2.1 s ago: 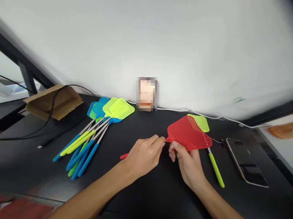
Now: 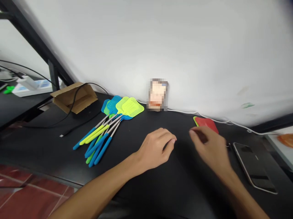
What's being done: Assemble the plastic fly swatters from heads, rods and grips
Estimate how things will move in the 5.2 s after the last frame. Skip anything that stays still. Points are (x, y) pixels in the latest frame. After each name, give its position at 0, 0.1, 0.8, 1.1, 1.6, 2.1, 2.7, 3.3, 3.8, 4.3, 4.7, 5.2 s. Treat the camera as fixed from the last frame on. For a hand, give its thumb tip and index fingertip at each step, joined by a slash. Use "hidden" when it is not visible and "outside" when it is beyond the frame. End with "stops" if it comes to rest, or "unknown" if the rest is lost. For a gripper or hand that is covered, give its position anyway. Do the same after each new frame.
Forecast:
lime mesh swatter head: (132, 107) (132, 107) (131, 107) (132, 107) (77, 43) (141, 107) (145, 106) (144, 101) (144, 98) (144, 99) (140, 100) (137, 103)
telescopic metal rod: (115, 120) (115, 120) (116, 118) (118, 118) (100, 99) (161, 123) (165, 126) (163, 123) (163, 123) (161, 122) stops
lime handle grip: (98, 134) (98, 134) (94, 137) (92, 139) (111, 129) (176, 135) (181, 141) (177, 140) (174, 136) (174, 137) (173, 134) (171, 133)
left hand: (172, 141)/(177, 143) (169, 138)/(173, 139) (119, 118)/(116, 118) (122, 117)/(119, 118) (103, 91)/(104, 93) (163, 117)/(160, 121) (174, 129)/(174, 132) (172, 125)/(172, 129) (171, 123)/(170, 128) (169, 121)/(169, 125) (168, 120)/(168, 124) (166, 118)/(166, 123)
right hand: (191, 132)/(190, 132) (174, 133)/(172, 135) (166, 137)/(164, 138) (166, 137)/(164, 138) (165, 137)/(163, 139) (174, 132)/(167, 133) (176, 137)/(172, 144) (174, 136)/(171, 143) (173, 137)/(166, 139) (171, 138)/(165, 133) (172, 137)/(168, 130) (172, 137)/(167, 128)

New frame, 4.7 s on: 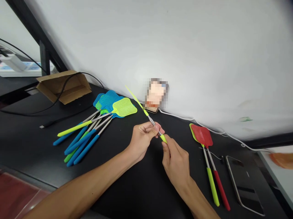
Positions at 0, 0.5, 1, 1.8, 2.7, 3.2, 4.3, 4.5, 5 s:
lime mesh swatter head: (136, 99) (133, 102) (144, 96) (142, 92) (136, 94) (126, 96) (158, 90) (164, 98) (181, 118)
telescopic metal rod: (154, 125) (154, 124) (160, 129) (156, 126) (153, 124) (150, 124) (140, 133) (144, 139) (158, 141)
lime handle grip: (166, 142) (164, 141) (173, 152) (167, 151) (165, 145) (163, 143) (174, 141) (172, 142) (179, 141)
left hand: (163, 125)/(162, 129) (161, 123)/(161, 127) (164, 131)/(169, 129) (161, 125)/(162, 130) (157, 120)/(159, 127) (146, 112)/(148, 119) (148, 113)/(154, 118) (154, 118)/(159, 124) (168, 133)/(166, 143)
right hand: (165, 144)/(161, 135) (165, 144)/(161, 133) (170, 142)/(162, 151) (165, 145)/(159, 150) (163, 147)/(156, 140) (165, 148)/(160, 138) (173, 142)/(171, 140) (172, 143)/(169, 141) (190, 139)/(185, 134)

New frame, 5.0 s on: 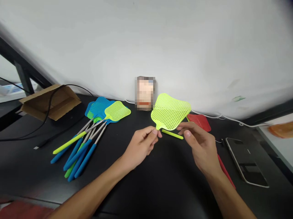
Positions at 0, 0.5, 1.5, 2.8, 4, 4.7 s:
lime mesh swatter head: (170, 112) (177, 119) (192, 123) (170, 129) stops
telescopic metal rod: (152, 139) (156, 155) (162, 156) (144, 131) (146, 141) (145, 133)
lime handle grip: (173, 134) (173, 134) (173, 134) (163, 186) (166, 156) (166, 147)
left hand: (160, 130)/(161, 139) (169, 140)/(165, 153) (175, 148)/(171, 160) (146, 130)/(151, 127) (148, 136)/(142, 143) (146, 124)/(141, 135)
right hand: (183, 131)/(178, 127) (182, 128)/(180, 131) (191, 129)/(181, 128) (158, 166)/(165, 154) (162, 148)/(169, 151) (166, 146)/(168, 149)

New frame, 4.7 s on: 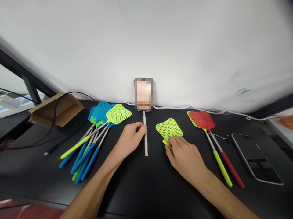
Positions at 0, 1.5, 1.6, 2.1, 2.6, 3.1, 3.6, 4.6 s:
telescopic metal rod: (146, 134) (144, 125) (145, 126) (146, 126) (147, 128) (147, 130) (158, 137) (189, 140)
lime handle grip: (169, 146) (176, 144) (175, 145) (175, 145) (174, 145) (165, 145) (144, 165) (140, 174)
left hand: (146, 125)/(142, 136) (149, 123)/(149, 126) (153, 126)/(153, 130) (142, 116)/(147, 125) (150, 124)/(151, 129) (151, 127)/(151, 132) (161, 133)/(161, 149) (175, 151)/(167, 163)
right hand: (168, 145)/(170, 148) (172, 144)/(170, 141) (170, 146)/(169, 142) (174, 144)/(172, 143) (173, 146)/(170, 144) (166, 145)/(164, 151) (166, 144)/(162, 148) (217, 118)/(215, 123)

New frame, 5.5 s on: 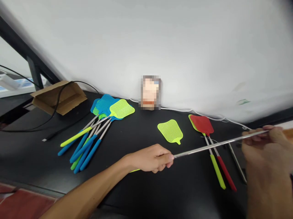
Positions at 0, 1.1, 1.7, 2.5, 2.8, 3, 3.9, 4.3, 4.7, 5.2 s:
lime mesh swatter head: (170, 131) (170, 131) (180, 126) (195, 117) (195, 117) (194, 118) (193, 120) (197, 122) (192, 122) (196, 129)
telescopic metal rod: (213, 146) (164, 143) (163, 138) (168, 142) (169, 142) (169, 142) (164, 146) (171, 152) (167, 148) (167, 147)
lime handle grip: (137, 169) (147, 168) (149, 163) (147, 166) (147, 166) (147, 166) (144, 170) (146, 176) (144, 172) (136, 166)
left hand: (181, 158)/(168, 169) (170, 136)/(169, 148) (167, 133)/(170, 136) (172, 140)/(175, 135) (172, 140)/(176, 136) (172, 141)/(176, 136) (171, 140)/(178, 140) (175, 147)/(184, 151) (174, 144)/(182, 146) (173, 146)/(177, 149)
right hand: (264, 126)/(269, 131) (186, 129)/(178, 132) unknown

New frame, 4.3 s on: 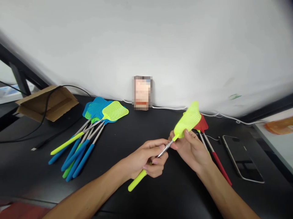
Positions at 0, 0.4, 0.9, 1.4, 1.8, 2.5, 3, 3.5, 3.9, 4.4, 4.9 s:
lime mesh swatter head: (188, 120) (184, 120) (189, 127) (185, 132) (146, 99) (199, 111) (196, 118) stops
telescopic metal rod: (163, 152) (160, 148) (160, 147) (157, 146) (151, 139) (209, 139) stops
lime handle grip: (138, 179) (137, 176) (129, 169) (123, 164) (153, 168) (214, 164) (218, 164) (223, 165) stops
lime green fly swatter: (94, 125) (94, 125) (94, 125) (94, 125) (94, 125) (94, 125) (94, 125) (94, 125) (94, 125) (90, 122) (121, 123)
left hand: (167, 147)/(176, 150) (166, 144)/(175, 145) (165, 146)/(171, 149) (155, 149)/(163, 139) (154, 134)/(158, 135) (168, 150)/(172, 153) (167, 156)/(171, 158) (162, 149)/(164, 151) (105, 126)/(108, 121) (86, 127)/(84, 131) (138, 127)/(137, 127)
right hand: (184, 129)/(179, 132) (179, 131)/(178, 134) (177, 135)/(179, 144) (173, 136)/(177, 147) (159, 148)/(156, 142) (206, 152)/(208, 145) (211, 148)/(211, 143) (162, 136)/(159, 132) (156, 134)/(153, 130) (156, 134)/(153, 131) (166, 129)/(158, 127)

